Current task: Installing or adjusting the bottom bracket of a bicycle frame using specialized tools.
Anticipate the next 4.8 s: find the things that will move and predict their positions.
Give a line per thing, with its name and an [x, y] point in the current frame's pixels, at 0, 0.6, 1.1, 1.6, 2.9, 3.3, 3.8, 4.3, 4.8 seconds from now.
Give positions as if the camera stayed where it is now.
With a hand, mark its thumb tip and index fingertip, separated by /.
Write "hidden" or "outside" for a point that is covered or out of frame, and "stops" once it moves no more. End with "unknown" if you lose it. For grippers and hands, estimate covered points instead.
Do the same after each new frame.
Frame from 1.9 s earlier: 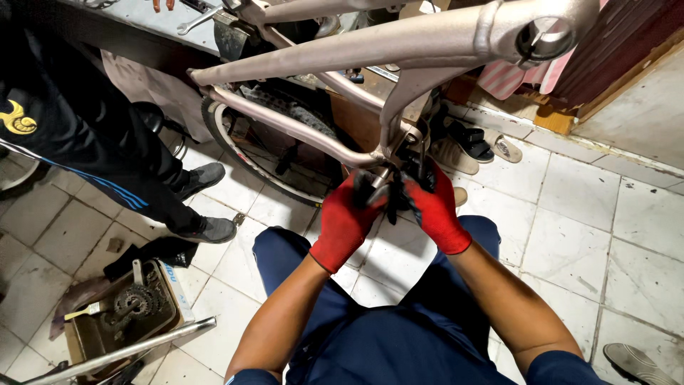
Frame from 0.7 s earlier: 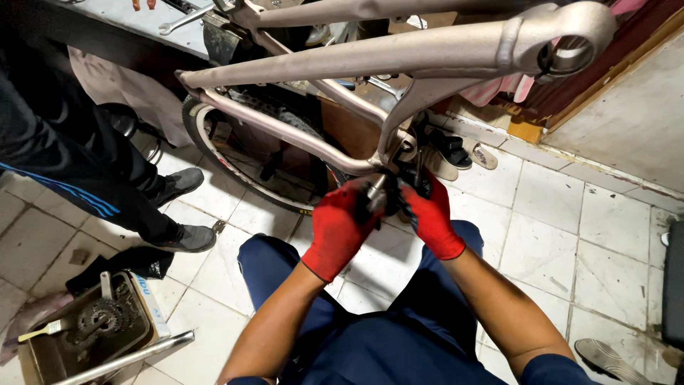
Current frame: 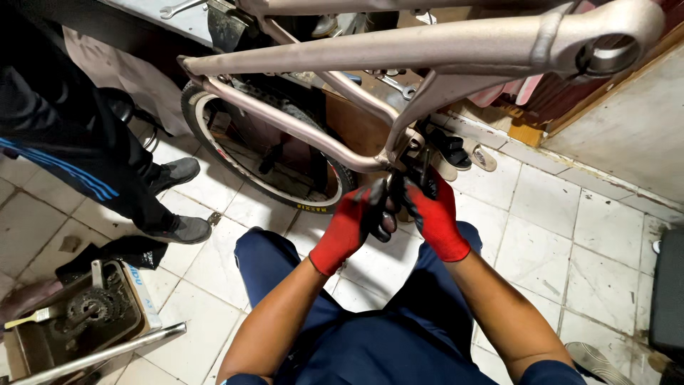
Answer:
thick steel pivot bolt: [382, 190] [392, 194] [382, 232] [385, 233] hidden hidden hidden [374, 253] [374, 211]
thin dark hex key: [425, 168] [428, 169] [408, 220] [424, 217] hidden [377, 242] [381, 242] [399, 234] [411, 212]
left hand: [384, 187]/[389, 200] [384, 201]/[391, 205] [386, 235]/[381, 226] [395, 229]/[388, 204] [386, 202]/[385, 166] [359, 261]/[361, 240] [361, 253]/[363, 238] [377, 263]/[375, 257] [373, 223]/[378, 216]
right hand: [403, 175]/[410, 160] [408, 178]/[411, 168] [407, 223]/[401, 226] [410, 236]/[399, 244] [376, 249]/[364, 257] [372, 254]/[368, 265] [374, 254]/[370, 263] [387, 241]/[388, 254] [413, 215]/[403, 221]

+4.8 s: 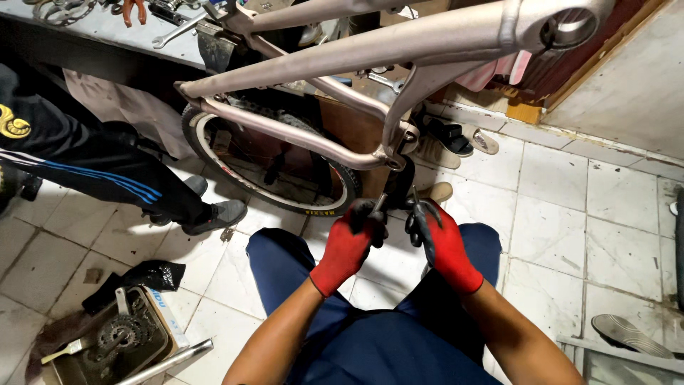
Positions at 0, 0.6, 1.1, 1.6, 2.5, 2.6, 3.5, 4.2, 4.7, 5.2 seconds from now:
thick steel pivot bolt: [379, 206] [379, 225] [375, 226] [382, 201] [380, 186] [381, 186] hidden [386, 230] [390, 187] [385, 185]
thin dark hex key: [416, 203] [393, 194] hidden hidden hidden hidden [407, 263] [428, 229] [422, 161] [421, 157]
left hand: [380, 218]/[383, 211] [384, 253]/[388, 253] [384, 262]/[381, 253] [369, 252]/[370, 245] [367, 206]/[378, 176] [371, 205]/[381, 176] [384, 267]/[388, 290] [395, 240]/[385, 247] [393, 207]/[375, 202] [388, 203]/[369, 191]
right hand: [418, 205]/[408, 213] [389, 201]/[383, 208] [390, 244]/[390, 243] [419, 221]/[405, 220] [411, 157]/[414, 143] [409, 159]/[412, 146] [396, 237]/[381, 228] [409, 232]/[403, 240] [408, 162]/[407, 170] [404, 161]/[405, 172]

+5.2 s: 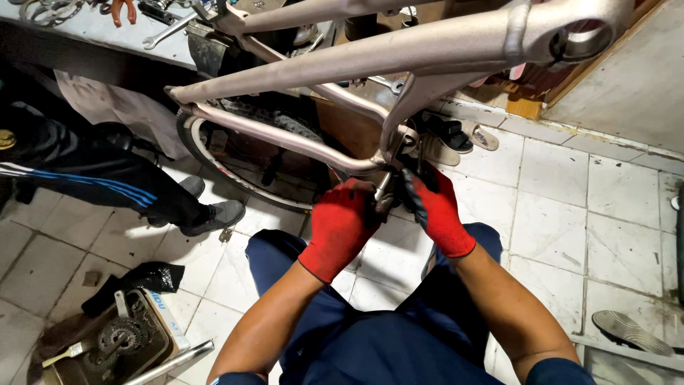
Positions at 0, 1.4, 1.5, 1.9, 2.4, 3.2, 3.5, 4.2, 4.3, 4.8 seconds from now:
left hand: [386, 207]/[366, 196] [389, 204]/[371, 193] [388, 205]/[372, 192] [390, 207]/[373, 191] [391, 212]/[374, 202] [393, 209]/[372, 205] [387, 200]/[377, 206] [390, 202]/[391, 209] [393, 206]/[389, 207] [387, 193]/[391, 206]
right hand: [402, 164]/[403, 175] [407, 170]/[412, 172] [406, 168]/[412, 172] [399, 162]/[400, 166] [403, 162]/[405, 169] [414, 155]/[407, 173] [405, 167]/[404, 173] [410, 164]/[409, 175] [415, 160]/[412, 172] [405, 177]/[406, 183]

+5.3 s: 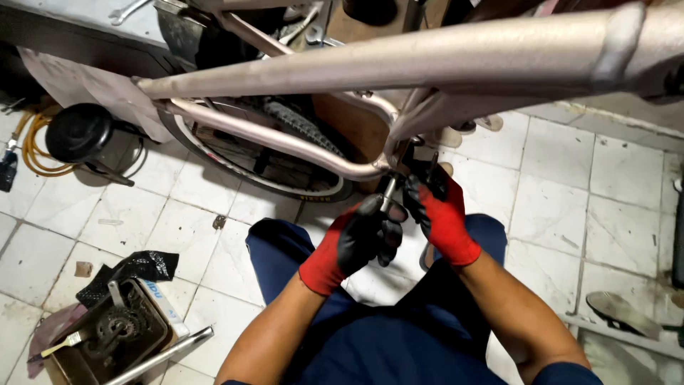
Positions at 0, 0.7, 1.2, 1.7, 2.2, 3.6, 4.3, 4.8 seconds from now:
thick steel pivot bolt: [388, 196] [386, 210] hidden hidden hidden hidden [376, 222] [377, 214]
thin dark hex key: [433, 168] [428, 172] [377, 240] [339, 268] [232, 289] [257, 302] [446, 207] [250, 375]
left hand: [382, 193]/[396, 220] [393, 226]/[399, 243] [375, 252]/[374, 254] [374, 215]/[367, 211] [393, 232]/[389, 234] [388, 229]/[382, 231] [380, 237]/[370, 229] [424, 254]/[418, 252]
right hand: [412, 178]/[413, 182] [408, 171]/[411, 181] [387, 245]/[382, 256] [355, 297]/[350, 278] [254, 314]/[241, 290] [279, 326]/[268, 305] [423, 207]/[421, 196] [268, 347]/[241, 335]

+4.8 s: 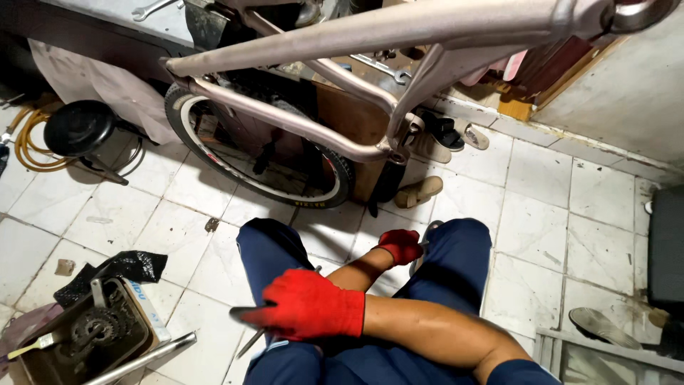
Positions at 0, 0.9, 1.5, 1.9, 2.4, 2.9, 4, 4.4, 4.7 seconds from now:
thick steel pivot bolt: [377, 199] [381, 178] stops
thin dark hex key: [250, 342] [427, 163] [425, 164] [426, 163] [424, 163] [423, 165] hidden hidden hidden
left hand: [418, 250]/[412, 249] [388, 186]/[375, 181] [378, 216]/[370, 192] [385, 207]/[373, 190] [394, 190]/[374, 188] [385, 198]/[372, 188] [390, 201]/[375, 196] stops
right hand: [268, 318]/[243, 303] [409, 167]/[404, 161] [405, 164]/[400, 163] [407, 166]/[403, 165] [405, 163]/[404, 151] [404, 166]/[403, 162] [414, 151]/[411, 161] [406, 155]/[407, 151] [407, 158]/[406, 155]

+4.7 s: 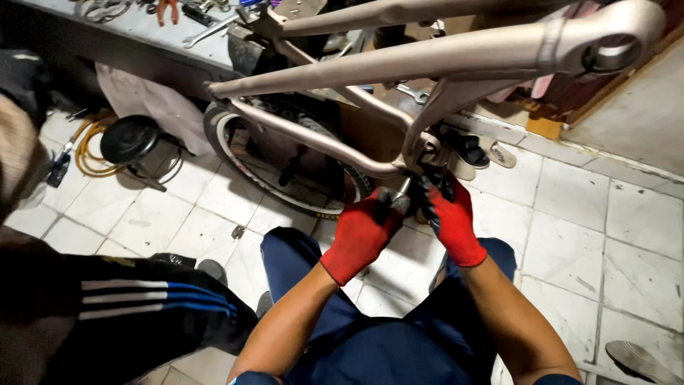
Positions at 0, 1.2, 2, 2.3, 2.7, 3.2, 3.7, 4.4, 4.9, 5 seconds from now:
thick steel pivot bolt: [402, 192] [403, 190] [406, 191] [405, 191] [406, 194] [338, 246] [338, 251] [382, 151] [387, 119] [387, 119]
left hand: [404, 211]/[390, 213] [407, 208]/[393, 214] [411, 197]/[415, 207] [411, 203]/[415, 205] [405, 207]/[410, 211] [338, 263]/[325, 267] [338, 270]/[324, 272] [371, 180]/[356, 159] [382, 151]/[361, 135] [382, 149]/[362, 135]

